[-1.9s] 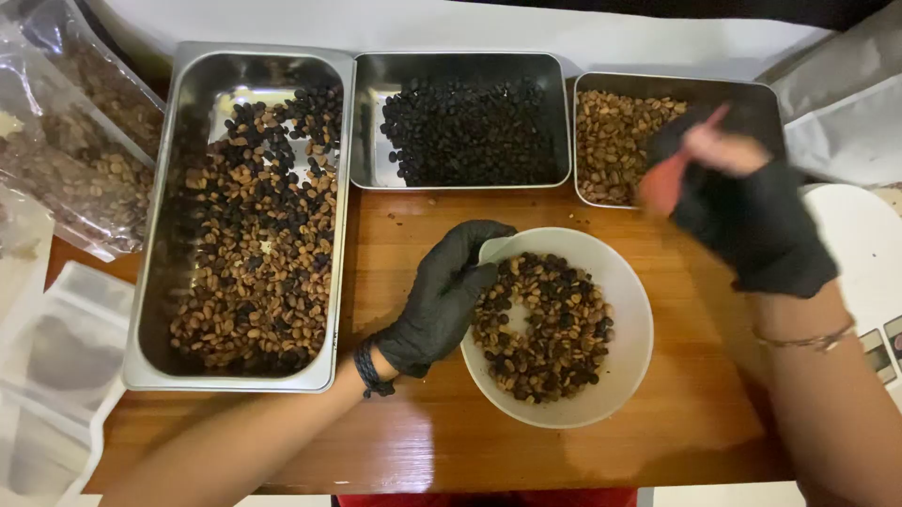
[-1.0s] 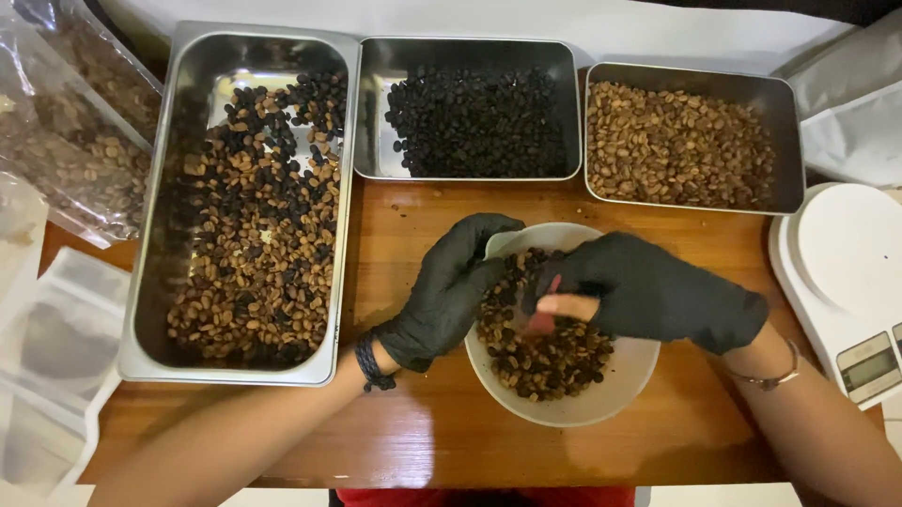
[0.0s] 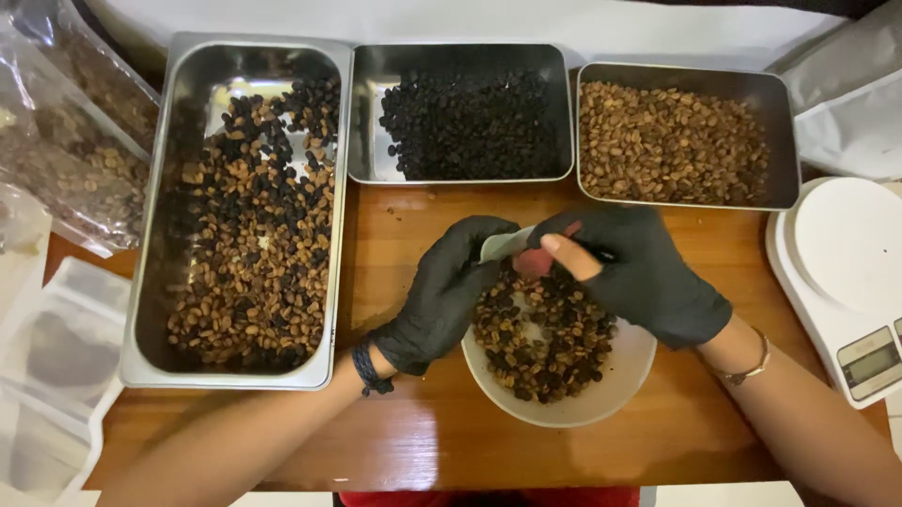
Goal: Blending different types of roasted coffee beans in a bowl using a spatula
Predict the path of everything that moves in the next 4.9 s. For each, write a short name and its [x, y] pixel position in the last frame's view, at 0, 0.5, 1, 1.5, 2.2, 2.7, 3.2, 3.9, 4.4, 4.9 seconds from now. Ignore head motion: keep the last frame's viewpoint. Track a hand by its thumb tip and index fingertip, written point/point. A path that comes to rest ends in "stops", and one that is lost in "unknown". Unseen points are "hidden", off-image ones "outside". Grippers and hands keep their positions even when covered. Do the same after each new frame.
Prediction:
small red spoon: [544, 253] [542, 294] [550, 284] [698, 124] [571, 349] [564, 310] [568, 310] [590, 313] [679, 147] [563, 318]
right hand: [547, 239]/[543, 246] [541, 279]/[536, 285] [550, 265]/[542, 266] [719, 106]/[719, 117] [554, 345]/[571, 372] [553, 306]/[564, 322] [555, 299]/[593, 310] [580, 294]/[571, 317] [693, 130]/[703, 144] [555, 314]/[583, 330]

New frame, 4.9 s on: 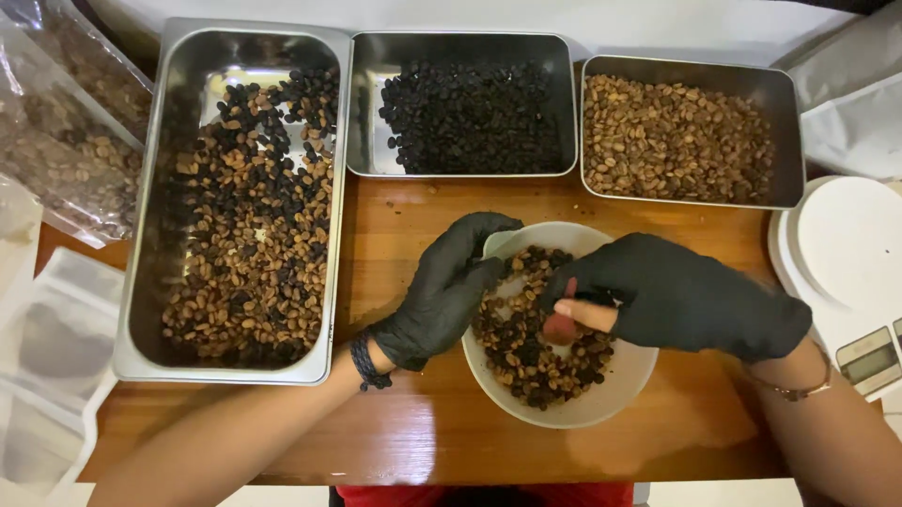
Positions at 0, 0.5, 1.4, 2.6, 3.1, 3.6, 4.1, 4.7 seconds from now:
small red spoon: [564, 315] [562, 340] [659, 145] [528, 303] [533, 298] [519, 300] [526, 315] [513, 286]
right hand: [556, 310]/[584, 327] [554, 326]/[565, 347] [676, 128]/[684, 131] [530, 294]/[525, 307] [536, 286]/[535, 290] [525, 295]/[526, 302] [530, 301]/[542, 311] [520, 281]/[512, 285]

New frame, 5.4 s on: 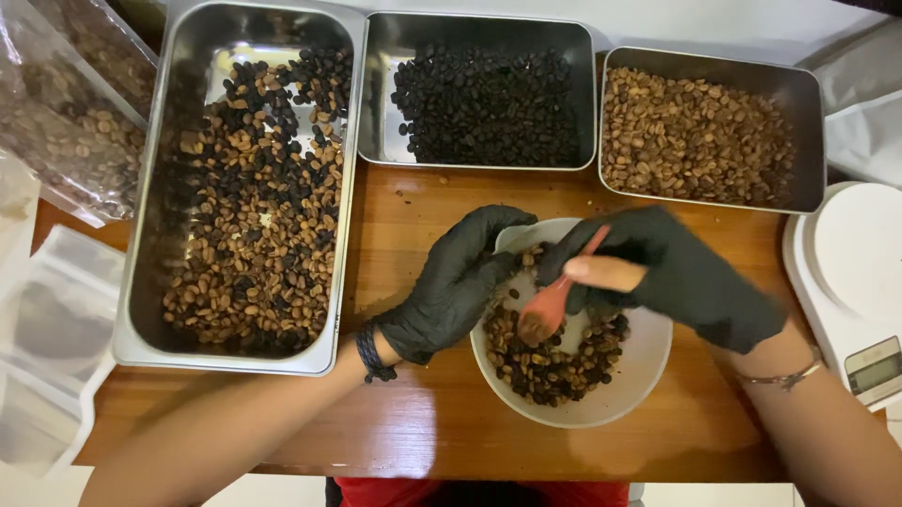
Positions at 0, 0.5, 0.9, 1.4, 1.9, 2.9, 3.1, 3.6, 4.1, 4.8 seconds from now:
small red spoon: [557, 293] [695, 119] [533, 277] [532, 316] [531, 317] [532, 323] [545, 312] [714, 104] [539, 288] [530, 269]
left hand: [508, 251]/[525, 220] [508, 257]/[525, 221] [506, 254]/[525, 224] [510, 245]/[527, 214] [514, 249]/[527, 217] [514, 226]/[527, 204] [509, 247]/[526, 214] [504, 257]/[525, 222] stops
right hand: [564, 268]/[554, 285] [721, 103]/[723, 109] [539, 266]/[532, 265] [540, 303]/[530, 299] [543, 308]/[522, 300] [549, 293]/[539, 318] [560, 293]/[541, 290] [735, 89]/[741, 102] [545, 282]/[536, 280] [534, 262]/[527, 269]

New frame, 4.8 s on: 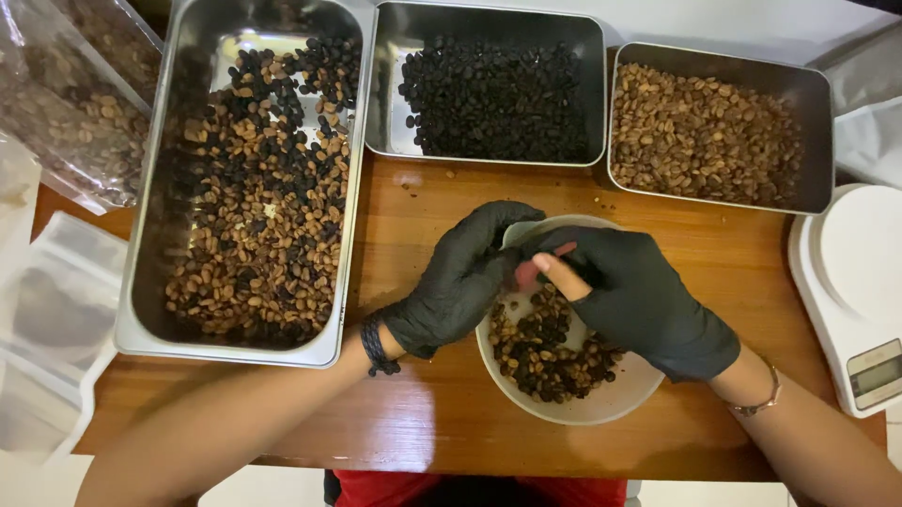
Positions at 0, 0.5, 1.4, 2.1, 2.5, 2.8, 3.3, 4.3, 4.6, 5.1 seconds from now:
small red spoon: [537, 265] [534, 315] [695, 127] [564, 263] [553, 257] [585, 248] [544, 280] [546, 273] [527, 294] [537, 287]
left hand: [509, 249]/[533, 216] [514, 239]/[534, 209] [517, 252]/[534, 218] [515, 250]/[535, 217] [513, 250]/[533, 216] [512, 248]/[532, 214] [513, 250]/[533, 215] [514, 250]/[532, 218] [525, 237]/[535, 211] [516, 240]/[533, 213]
right hand: [541, 257]/[533, 265] [543, 298]/[535, 307] [725, 112]/[734, 115] [565, 252]/[567, 266] [558, 252]/[555, 267] [588, 232]/[607, 263] [542, 268]/[550, 291] [549, 259]/[561, 273] [521, 271]/[546, 296] [552, 263]/[542, 284]

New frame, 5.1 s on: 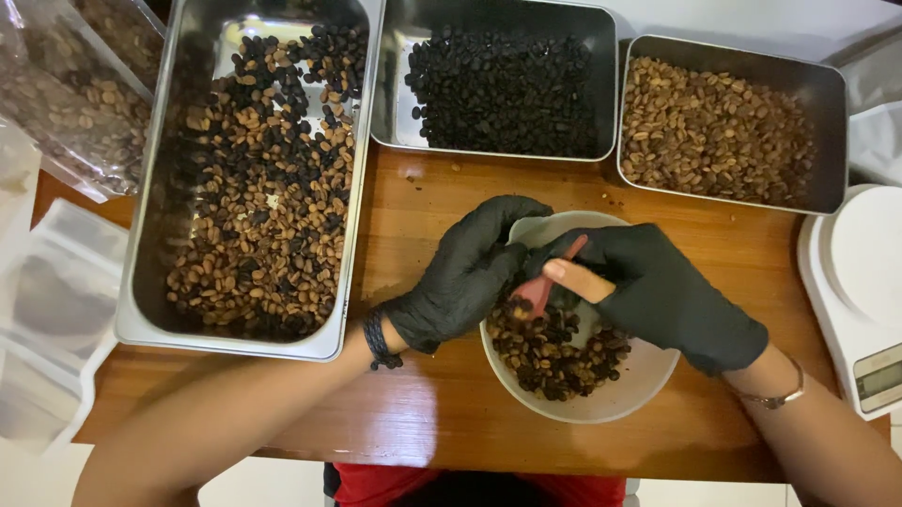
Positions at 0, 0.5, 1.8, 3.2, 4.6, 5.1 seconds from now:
small red spoon: [543, 284] [551, 281] [767, 95] [574, 288] [568, 311] [571, 300]
right hand: [559, 261]/[548, 282] [550, 266]/[566, 290] [785, 73]/[774, 103] [570, 280]/[585, 296] [558, 300]/[563, 335] [566, 287]/[571, 311]

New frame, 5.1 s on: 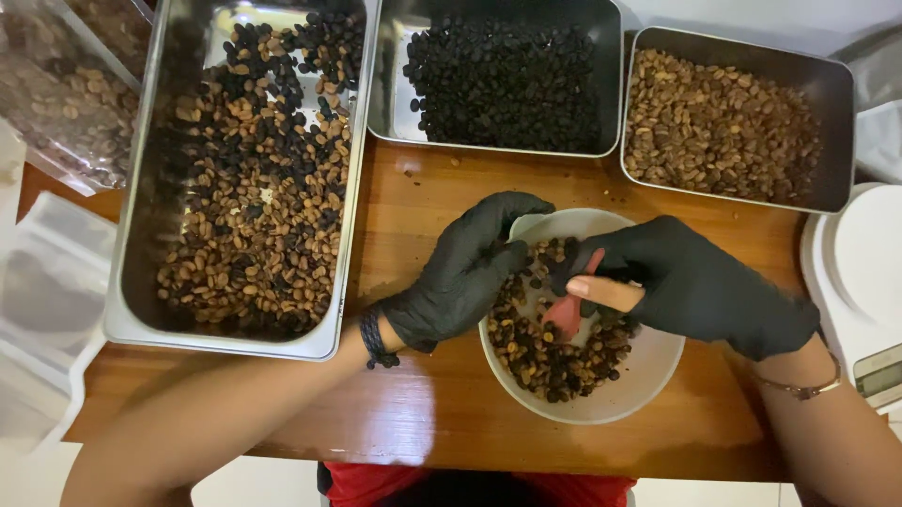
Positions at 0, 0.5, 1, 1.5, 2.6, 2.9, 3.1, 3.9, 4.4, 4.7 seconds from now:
small red spoon: [572, 300] [580, 291] [633, 155] [577, 266] [569, 295] [570, 310] [572, 315] [584, 341] [576, 324] [585, 319]
right hand: [567, 287]/[572, 311] [577, 273]/[581, 292] [675, 149]/[682, 213] [581, 241]/[636, 281] [560, 272]/[573, 312] [554, 286]/[572, 326] [553, 288]/[594, 318] [552, 323]/[613, 334] [555, 304]/[595, 331] [565, 288]/[620, 311]

